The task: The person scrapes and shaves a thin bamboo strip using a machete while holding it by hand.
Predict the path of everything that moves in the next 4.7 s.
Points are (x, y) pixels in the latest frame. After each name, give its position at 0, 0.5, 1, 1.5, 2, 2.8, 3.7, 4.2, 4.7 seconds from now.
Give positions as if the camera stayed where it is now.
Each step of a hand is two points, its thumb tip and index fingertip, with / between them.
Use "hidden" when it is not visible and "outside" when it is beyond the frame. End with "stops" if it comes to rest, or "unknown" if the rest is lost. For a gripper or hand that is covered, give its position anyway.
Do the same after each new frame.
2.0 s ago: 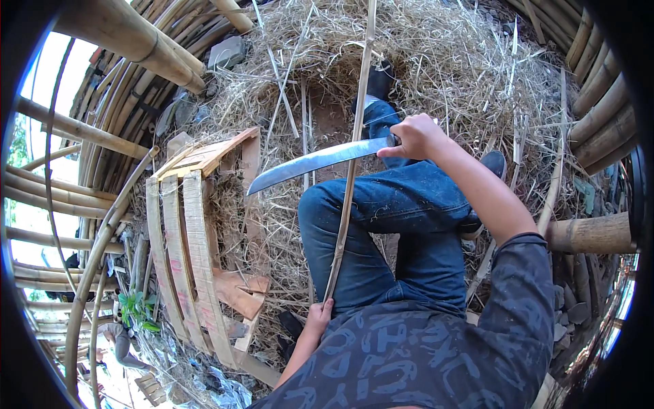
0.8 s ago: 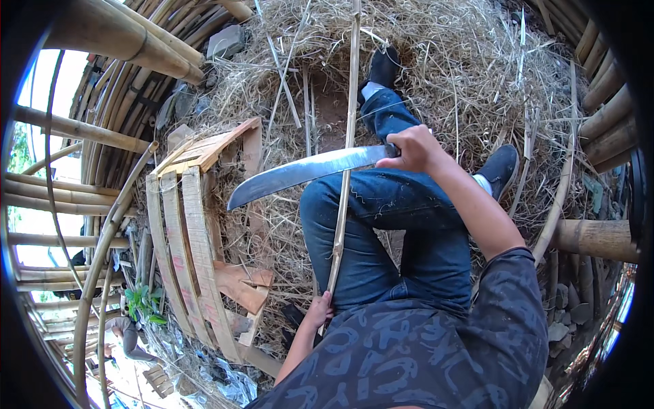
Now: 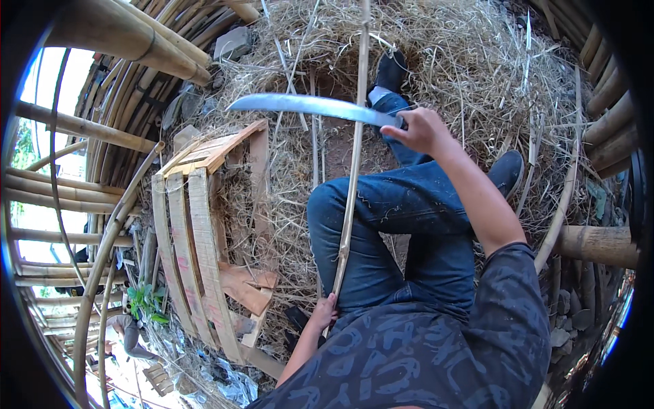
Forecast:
machete: (329, 107) (323, 98) (312, 107) (329, 140) (333, 253) (333, 267) (317, 245) (326, 250) (381, 132)
thin bamboo strip: (356, 158) (353, 154) (351, 150) (352, 168) (347, 183) (356, 198) (359, 203) (365, 205) (358, 202)
right hand: (381, 134)/(404, 127) (378, 124)/(400, 117) (366, 131)/(388, 124) (378, 169)/(404, 167) (370, 259)/(396, 236) (383, 286)/(409, 271) (363, 264)/(391, 250) (372, 259)/(402, 240) (425, 185)/(449, 186)

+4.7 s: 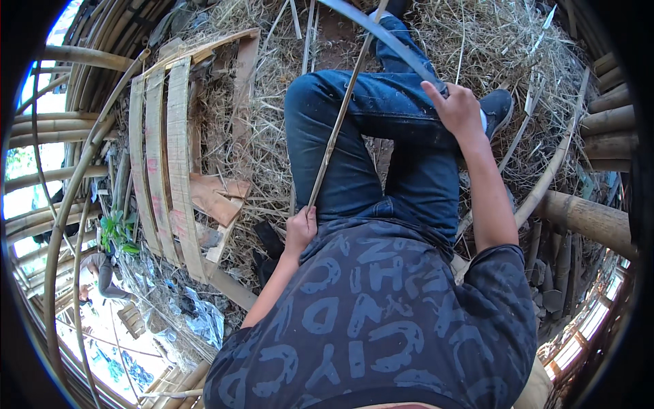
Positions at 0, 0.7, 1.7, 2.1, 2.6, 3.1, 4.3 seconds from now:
machete: (380, 33) (318, 119) (309, 108) (334, 48) (313, 112) (310, 102) (378, 42)
left hand: (314, 206)/(312, 214) (314, 208)/(315, 212) (309, 206)/(310, 226) (310, 205)/(310, 224) (310, 200)/(308, 227) (320, 184)/(319, 214) (321, 184)/(320, 211)
right hand: (420, 87)/(443, 100) (363, 125)/(397, 111) (350, 117)/(386, 106) (386, 67)/(414, 67) (359, 119)/(393, 112) (358, 109)/(392, 102) (408, 66)/(436, 72)

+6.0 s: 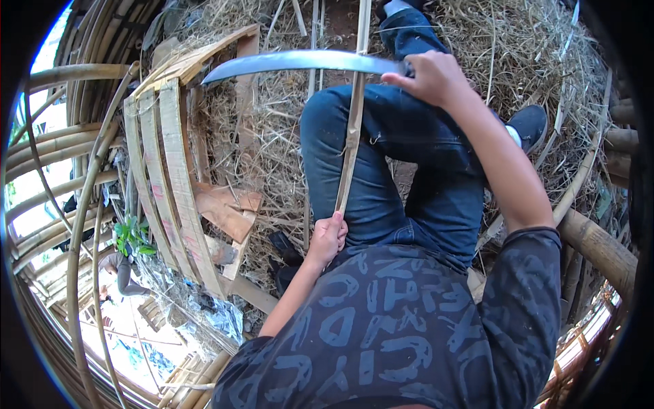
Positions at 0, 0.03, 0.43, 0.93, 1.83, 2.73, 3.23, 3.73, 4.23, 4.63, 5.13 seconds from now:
machete: (325, 59) (318, 63) (333, 5) (333, 25) (334, 104) (318, 117) (332, 94) (309, 99) (340, 45) (334, 46) (330, 52)
thin bamboo strip: (356, 106) (353, 104) (360, 90) (360, 82) (355, 85) (357, 93) (357, 104) (357, 103) (359, 88) (361, 74) (361, 77)
right hand: (380, 83)/(415, 74) (375, 86)/(412, 77) (386, 46)/(424, 53) (389, 45)/(431, 49) (392, 104)/(419, 85) (373, 112)/(406, 91) (392, 93)/(423, 76) (372, 106)/(407, 85) (399, 51)/(431, 44) (398, 68)/(430, 63) (387, 68)/(421, 60)

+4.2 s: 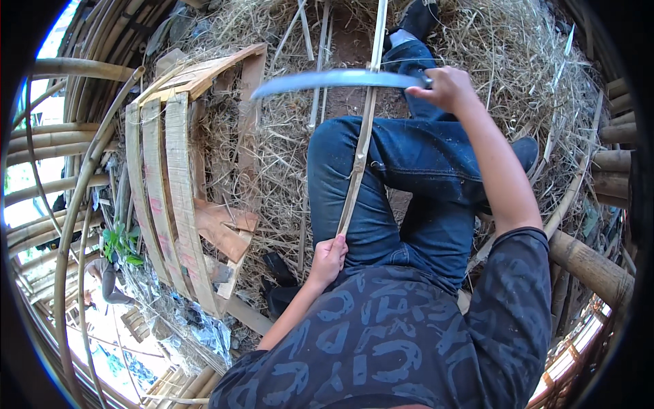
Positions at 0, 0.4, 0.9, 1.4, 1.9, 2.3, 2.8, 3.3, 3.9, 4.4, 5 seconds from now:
machete: (353, 78) (348, 78) (343, 84) (335, 120) (377, 4) (353, 93) (399, 33) (357, 115) (379, 149) (371, 153) (368, 167)
thin bamboo strip: (367, 121) (369, 107) (369, 110) (367, 101) (367, 102) (388, 126) (392, 122) (393, 138) (414, 139) (385, 133) (387, 135)
left hand: (340, 234)/(340, 256) (340, 236)/(340, 258) (340, 234)/(342, 257) (339, 235)/(340, 257) (338, 235)/(338, 258) (319, 260)/(308, 282) (318, 265)/(310, 286) (323, 272)/(318, 289) (310, 279)/(307, 283) (313, 272)/(308, 283) (314, 272)/(312, 277)
right hand: (408, 89)/(437, 82) (406, 106)/(435, 101) (396, 105)/(426, 98) (393, 124)/(422, 113) (410, 49)/(430, 70) (410, 128)/(437, 132) (432, 85)/(448, 102) (413, 144)/(445, 141) (431, 185)/(461, 184) (422, 181)/(451, 178) (421, 184)/(452, 171)

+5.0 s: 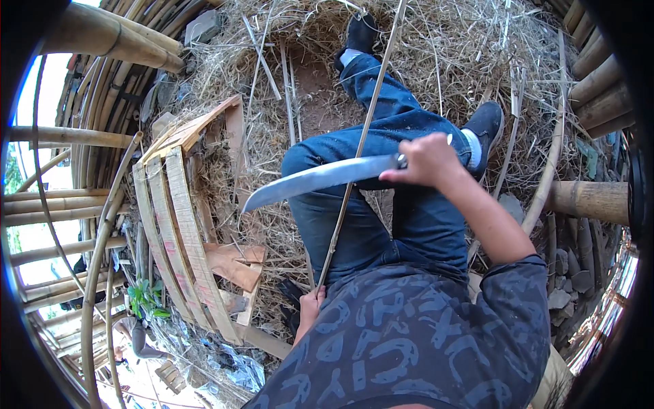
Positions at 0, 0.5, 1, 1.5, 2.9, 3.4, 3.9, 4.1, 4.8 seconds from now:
machete: (337, 173) (332, 173) (366, 73) (355, 123) (356, 152) (359, 147) (360, 152) (361, 152) (317, 148)
thin bamboo strip: (362, 145) (358, 145) (353, 132) (352, 138) (361, 105) (353, 128) (364, 126) (355, 127) (356, 128)
right hand: (387, 174)/(417, 155) (385, 177)/(415, 160) (412, 120)/(438, 126) (403, 136)/(433, 122) (403, 181)/(428, 172) (403, 177)/(427, 168) (405, 182)/(429, 174) (406, 181)/(432, 174) (373, 170)/(403, 162)

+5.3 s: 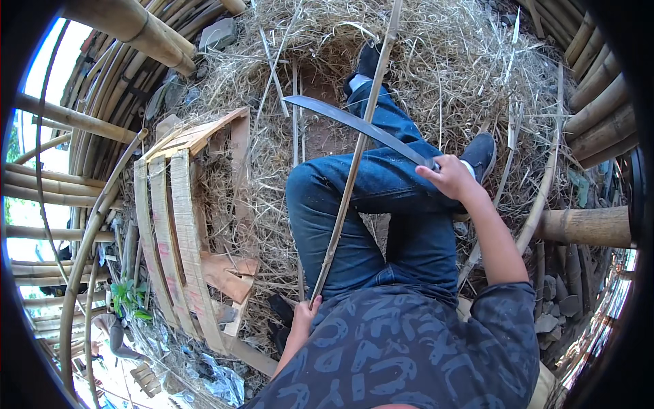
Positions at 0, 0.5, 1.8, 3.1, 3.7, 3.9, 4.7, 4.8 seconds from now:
machete: (370, 130) (375, 148) (437, 122) (439, 132) (352, 143) (349, 156) (334, 164) (335, 175)
thin bamboo strip: (358, 155) (347, 179) (345, 174) (340, 177) (371, 153) (378, 150) (382, 156) (385, 157)
left hand: (320, 296)/(314, 310) (319, 305)/(294, 287) (461, 247)/(463, 223) (321, 302)/(322, 306) (315, 292)/(310, 305) stops
right hand: (418, 170)/(439, 172) (414, 183)/(436, 181) (428, 165)/(434, 181) (432, 182)/(435, 188) (394, 189)/(411, 191) (407, 178)/(425, 171) (392, 185)/(411, 176) (395, 185)/(414, 168)

